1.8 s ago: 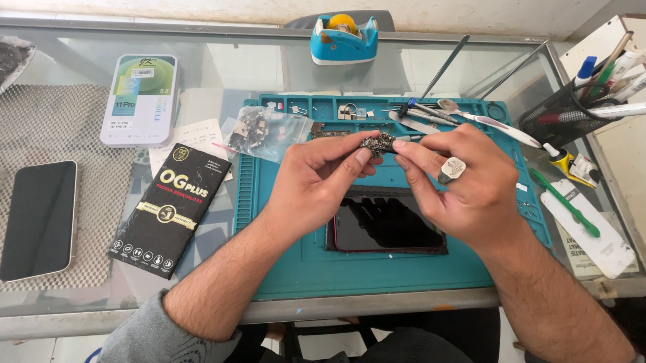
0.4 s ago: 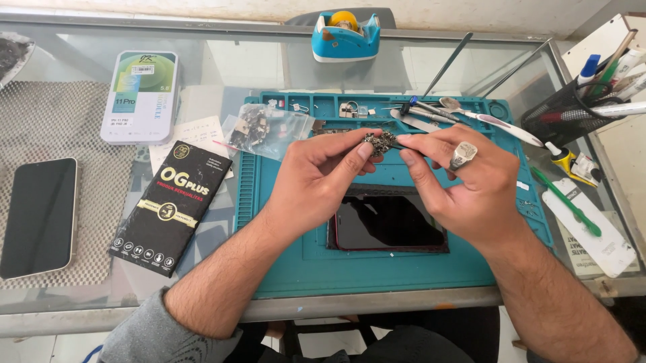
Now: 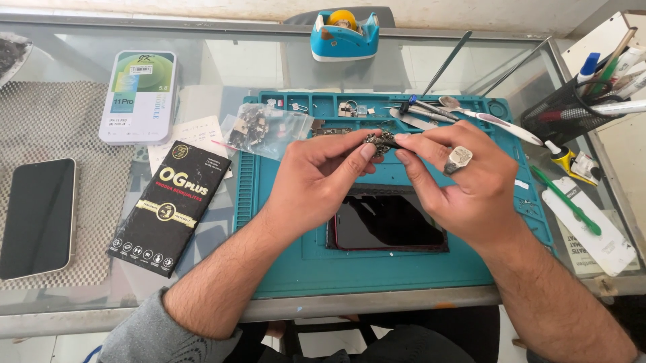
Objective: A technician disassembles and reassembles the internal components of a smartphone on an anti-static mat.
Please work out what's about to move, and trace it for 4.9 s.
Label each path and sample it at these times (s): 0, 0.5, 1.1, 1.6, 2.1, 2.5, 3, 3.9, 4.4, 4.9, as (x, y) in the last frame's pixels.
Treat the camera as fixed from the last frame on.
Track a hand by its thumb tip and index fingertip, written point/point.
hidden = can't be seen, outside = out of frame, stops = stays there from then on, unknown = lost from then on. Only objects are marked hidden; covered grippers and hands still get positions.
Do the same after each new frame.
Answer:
black tweezers: (397, 146) (397, 145) (398, 145) (400, 145) (408, 143) (425, 147) (443, 159) (457, 155) (457, 158) (458, 166)
left hand: (371, 153)/(381, 134) (374, 158)/(380, 133) (375, 158)/(377, 131) (374, 158)/(376, 129) (368, 149)/(377, 132) (368, 149)/(379, 132) (371, 148)/(379, 131) (369, 147)/(376, 130) (371, 157)/(376, 131) (379, 163)/(381, 125)
right hand: (402, 148)/(401, 141) (404, 147)/(402, 139) (402, 149)/(403, 138) (403, 148)/(403, 137) (409, 143)/(406, 135) (401, 150)/(402, 128) (394, 148)/(387, 137) (396, 150)/(392, 132) stops

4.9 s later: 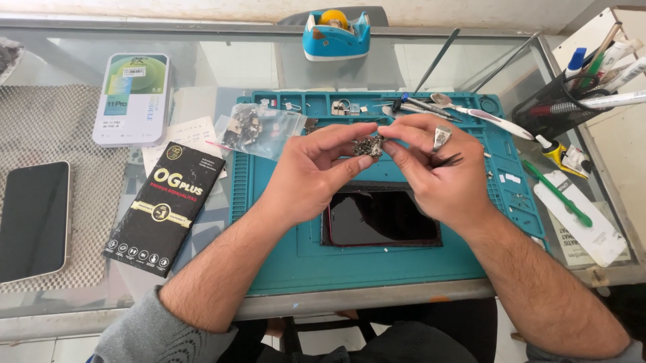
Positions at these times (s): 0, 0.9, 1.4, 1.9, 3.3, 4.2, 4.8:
metallic clump of tiny screws: (367, 146) (364, 145) (364, 145) (363, 145) (366, 144) (348, 135) (350, 140)
black tweezers: (447, 161) (449, 157) (449, 151) (448, 148) (454, 142) (366, 143) (366, 143)
left hand: (369, 160)/(370, 123) (371, 159)/(369, 127) (370, 157)/(370, 125) (371, 158)/(373, 128) (367, 157)/(372, 126) (340, 143)/(351, 115) (343, 146)/(355, 121)
right hand: (386, 142)/(382, 129) (389, 153)/(382, 138) (387, 149)/(380, 137) (388, 149)/(380, 134) (395, 141)/(389, 131) (377, 149)/(367, 138) (377, 148)/(370, 140)

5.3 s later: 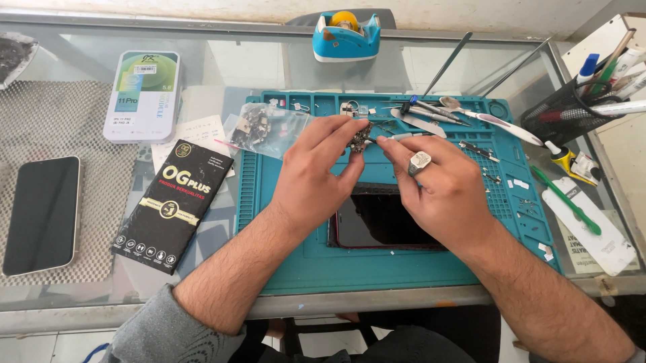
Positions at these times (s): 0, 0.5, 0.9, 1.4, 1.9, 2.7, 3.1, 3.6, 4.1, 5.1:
metallic clump of tiny screws: (359, 139) (359, 139) (360, 139) (358, 138) (358, 136) (353, 142) (347, 146) (345, 147) stops
black tweezers: (376, 142) (377, 142) (376, 141) (378, 141) (414, 161) (402, 139) (496, 192) (491, 232) (505, 163) (423, 106)
left hand: (352, 146)/(365, 120) (351, 145)/(363, 120) (353, 146)/(365, 121) (356, 145)/(365, 119) (358, 144)/(365, 119) (355, 151)/(362, 129) (349, 158)/(355, 139) (352, 157)/(349, 137) (381, 183)/(373, 163) (392, 242)/(383, 190)
right hand: (389, 147)/(380, 140) (389, 148)/(384, 139) (391, 148)/(383, 138) (393, 147)/(384, 140) (393, 147)/(385, 140) (408, 142)/(401, 132) (489, 190)/(477, 179) (484, 229)/(483, 221) (505, 165)/(500, 156) (427, 105)/(427, 104)

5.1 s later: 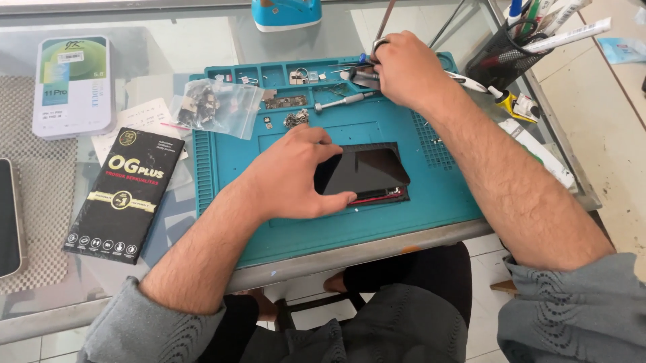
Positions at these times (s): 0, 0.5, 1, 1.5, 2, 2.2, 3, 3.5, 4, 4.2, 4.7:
blue-capped precision screwdriver: (371, 61) (504, 60) (477, 139) (468, 141) (480, 133) (479, 132) (478, 132) (482, 133) (403, 158) (373, 150) (367, 147)
left hand: (353, 199)/(340, 153) (354, 164)/(335, 163) (352, 158)/(338, 166) (352, 159)/(335, 166) (353, 159)/(334, 168) (352, 160)/(334, 166) (351, 157)/(335, 167) (351, 155)/(334, 168) (349, 140)/(340, 156) (345, 134)/(334, 155) (345, 131)/(330, 157)
right hand: (375, 65)/(377, 65) (488, 69)/(505, 45) (451, 152)/(493, 114) (445, 155)/(483, 117) (454, 141)/(502, 106) (455, 139)/(500, 105) (452, 139)/(498, 105) (457, 140)/(504, 107) (386, 176)/(419, 129) (363, 164)/(384, 125) (355, 160)/(376, 122)

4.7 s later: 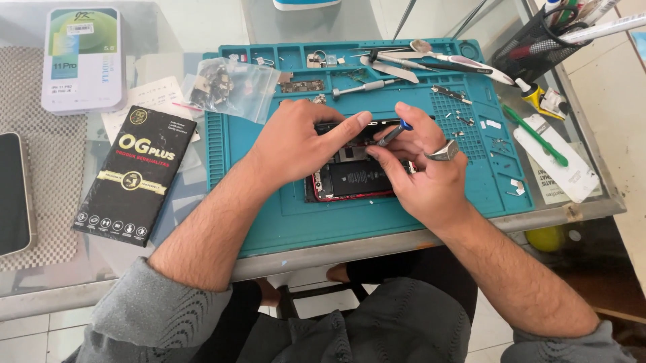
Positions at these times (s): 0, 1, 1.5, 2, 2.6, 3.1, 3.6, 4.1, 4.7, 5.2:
blue-capped precision screwdriver: (390, 136) (387, 138) (386, 139) (391, 138) (387, 139) (388, 140) (395, 137) (482, 111) (394, 43) (332, 48)
left hand: (367, 117)/(347, 145) (366, 117)/(350, 141) (366, 117)/(348, 142) (366, 118)/(350, 141) (367, 118)/(350, 142) (365, 117)/(350, 141) (365, 118)/(350, 141) (368, 128)/(359, 146) (364, 208)/(337, 165) (280, 110)/(279, 115)
right hand: (374, 149)/(401, 110) (370, 150)/(396, 111) (377, 151)/(396, 117) (383, 144)/(399, 117) (389, 145)/(394, 118) (390, 143)/(398, 117) (385, 149)/(408, 111) (467, 117)/(552, 59) (385, 57)/(378, 52) (326, 53)/(322, 48)

